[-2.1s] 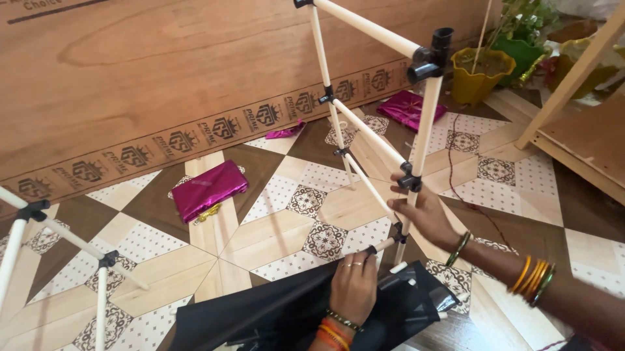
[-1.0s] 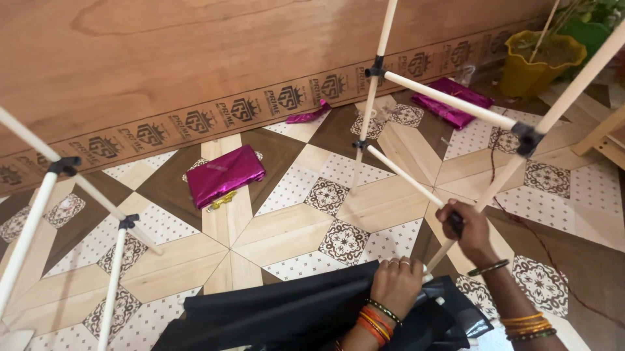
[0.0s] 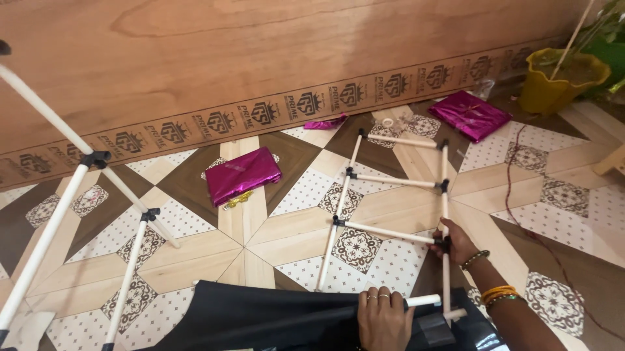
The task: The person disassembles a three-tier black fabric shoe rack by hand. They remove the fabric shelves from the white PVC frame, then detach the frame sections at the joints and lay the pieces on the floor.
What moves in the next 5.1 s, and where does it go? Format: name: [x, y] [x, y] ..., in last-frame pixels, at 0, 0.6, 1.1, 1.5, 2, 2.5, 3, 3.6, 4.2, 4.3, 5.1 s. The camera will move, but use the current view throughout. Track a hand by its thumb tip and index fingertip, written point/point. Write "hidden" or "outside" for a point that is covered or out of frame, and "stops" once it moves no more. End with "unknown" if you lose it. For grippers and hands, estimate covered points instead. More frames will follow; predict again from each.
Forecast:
white PVC ladder frame with black joints: [44, 242] [44, 242] [44, 242] [44, 242] [83, 229] [17, 232] [28, 168] [164, 256] [175, 292] stops
black fabric shelf with rods: [293, 314] [272, 343] outside outside outside outside outside outside outside stops
short white PVC rod: hidden hidden hidden outside outside outside [199, 320] [279, 349] outside outside outside
short white PVC rod: [164, 232] [164, 232] [164, 232] [164, 232] [176, 231] [224, 216] [247, 178] [310, 231] [314, 245] stops
left hand: [413, 312]/[398, 302] [409, 307]/[394, 299] [380, 322]/[370, 315] outside [119, 319]/[133, 326] [106, 314]/[139, 311] [117, 267]/[151, 268] [208, 307]/[232, 308] [209, 341]/[242, 327] [206, 349]/[242, 328] [230, 339]/[245, 336]
right hand: [440, 217]/[433, 233] [383, 295]/[370, 275] outside/[196, 334] [206, 344]/[199, 327] [214, 345]/[205, 330] outside/[287, 344] outside outside outside outside outside

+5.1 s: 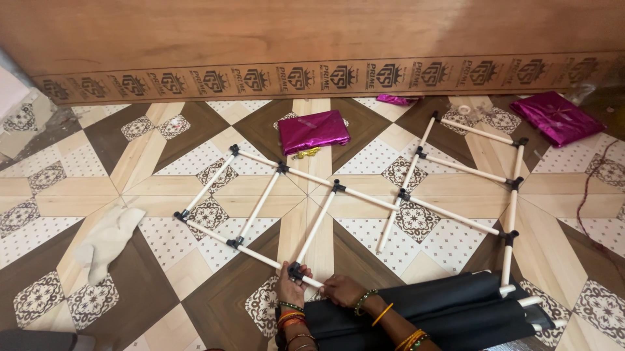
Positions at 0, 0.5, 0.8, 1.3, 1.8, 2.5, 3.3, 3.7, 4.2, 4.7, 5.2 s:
white PVC ladder frame with black joints: [260, 205] [264, 212] [268, 215] [262, 218] [260, 220] [259, 221] [262, 219] [262, 221] [262, 220] [246, 222] [243, 222]
short white PVC rod: [335, 292] [337, 302] [340, 302] [342, 300] [340, 305] [342, 309] [341, 302] [345, 305] [349, 304] [328, 311] [324, 310]
short white PVC rod: [370, 199] [375, 206] [382, 208] [376, 202] [375, 205] [374, 208] [377, 206] [375, 207] [376, 206] [363, 213] [360, 212]
left hand: [284, 263]/[296, 264] [297, 267]/[307, 272] [306, 270]/[314, 273] [308, 272]/[317, 275] [303, 269]/[315, 279] [286, 266]/[311, 277] [276, 275]/[282, 267] [276, 275]/[282, 269] [276, 274]/[281, 270] [252, 274]/[257, 264] [256, 271]/[276, 274]
right hand: [321, 288]/[326, 298] [314, 257]/[310, 264] [316, 242]/[316, 252] [318, 233]/[317, 250] [321, 232]/[315, 249] [311, 236]/[307, 251] [297, 274]/[307, 295] [296, 284]/[307, 298] [296, 284]/[310, 297] [297, 292]/[303, 308] [298, 305]/[296, 306]

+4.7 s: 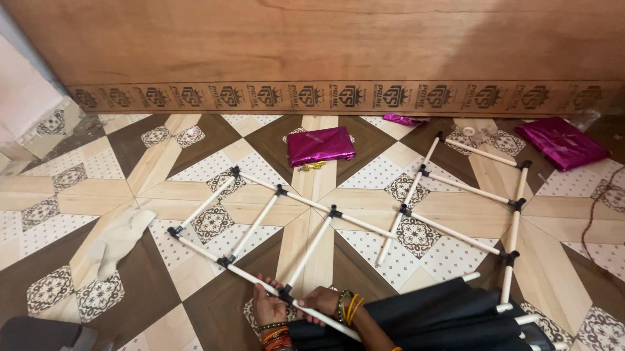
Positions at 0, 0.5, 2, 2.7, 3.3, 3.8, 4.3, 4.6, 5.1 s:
white PVC ladder frame with black joints: [254, 226] [251, 227] [236, 248] [240, 251] [244, 241] [237, 250] [252, 248] [257, 244] [258, 234]
short white PVC rod: [327, 320] [323, 319] [354, 271] [366, 279] [365, 283] [375, 286] [358, 297] [356, 292] [356, 292]
short white PVC rod: [366, 225] [364, 224] [356, 280] [364, 283] [365, 283] [373, 284] [358, 303] [355, 299] [355, 299]
left hand: [255, 279]/[261, 269] [260, 276]/[279, 280] [315, 250]/[313, 262] [324, 244]/[326, 260] [326, 239]/[328, 256] [321, 239]/[325, 254] [306, 246]/[308, 240] [234, 278]/[231, 279] [227, 272]/[231, 269]
right hand: [298, 299]/[302, 316] [298, 313]/[296, 314] [335, 271]/[332, 267] [344, 277]/[345, 266] [345, 263]/[340, 273] [356, 283]/[351, 266] [341, 309]/[334, 289] [348, 289]/[341, 278] [349, 281]/[346, 273]

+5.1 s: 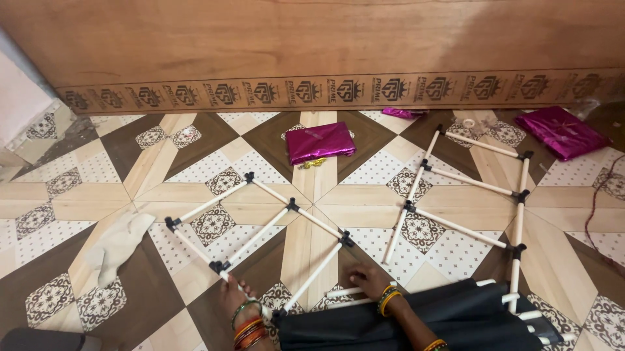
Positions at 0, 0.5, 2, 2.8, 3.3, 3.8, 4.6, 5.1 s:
white PVC ladder frame with black joints: [258, 236] [268, 176] [325, 224] [323, 237] [312, 246] [314, 251] [359, 226] [341, 246]
L-shaped white PVC frame section: hidden hidden hidden hidden [229, 248] [239, 232] [239, 217] [268, 220]
white PVC rod with black connector: hidden hidden hidden hidden hidden hidden [289, 271] [259, 284]
left hand: [228, 276]/[232, 273] [233, 225]/[249, 230] [263, 239]/[262, 241] [263, 243]/[266, 242] [262, 271]/[272, 277] [265, 271]/[268, 276] [277, 260]/[270, 256] [307, 255]/[298, 253]
right hand: [352, 280]/[349, 271] [342, 257]/[343, 249] [285, 255]/[276, 240] [383, 196]/[374, 211] [359, 208]/[356, 224] [356, 220]/[355, 232] [360, 221]/[359, 224] [335, 243]/[336, 241]

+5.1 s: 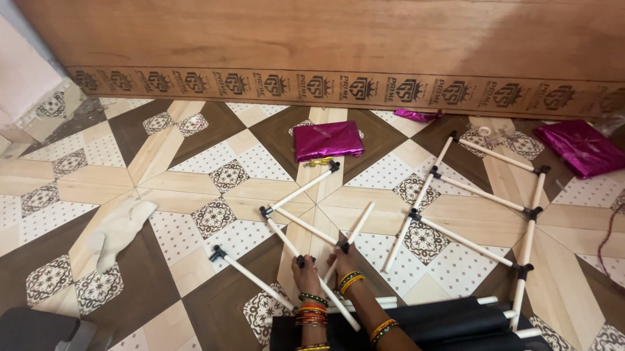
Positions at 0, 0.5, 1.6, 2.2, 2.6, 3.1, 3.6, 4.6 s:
white PVC ladder frame with black joints: [342, 249] [334, 249] [331, 243] [329, 239] [327, 240] [332, 238] stops
white PVC rod with black connector: [256, 281] [250, 282] [244, 291] [249, 295] [246, 299] [251, 296] [253, 294] [256, 288]
left hand: [307, 255]/[298, 252] [260, 278]/[259, 278] [246, 284]/[266, 293] [249, 284]/[271, 298] [251, 287]/[271, 297] [256, 283]/[274, 295] [261, 280]/[278, 300] [251, 287]/[276, 292]
right hand: [336, 245]/[338, 243] [322, 268]/[335, 256] [302, 336]/[287, 296] [305, 332]/[299, 299] [302, 327]/[300, 302] [305, 329]/[302, 300] [313, 328]/[310, 299] [306, 332]/[306, 304]

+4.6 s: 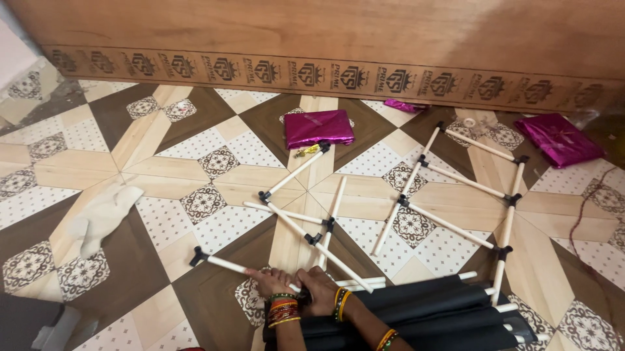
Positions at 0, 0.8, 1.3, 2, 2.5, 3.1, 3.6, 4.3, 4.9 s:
white PVC ladder frame with black joints: [328, 224] [330, 230] [328, 231] [340, 241] [330, 235] [299, 242] stops
white PVC rod with black connector: [248, 272] [248, 264] [237, 280] [226, 275] [263, 255] [269, 257] [262, 260] [263, 258] [264, 269]
left hand: [243, 271]/[269, 276] [243, 264]/[267, 274] [239, 270]/[264, 279] [234, 265]/[259, 271] [269, 254]/[280, 263] [272, 265]/[279, 275] [262, 266]/[269, 269] [264, 261]/[254, 268] [220, 277]/[226, 276]
right hand: [299, 313]/[299, 287] [298, 320]/[297, 293] [294, 319]/[291, 293] [293, 318]/[297, 294] [298, 328]/[294, 302] [298, 346]/[278, 317] [296, 340]/[288, 315] [359, 253]/[354, 251] [408, 256]/[403, 253]

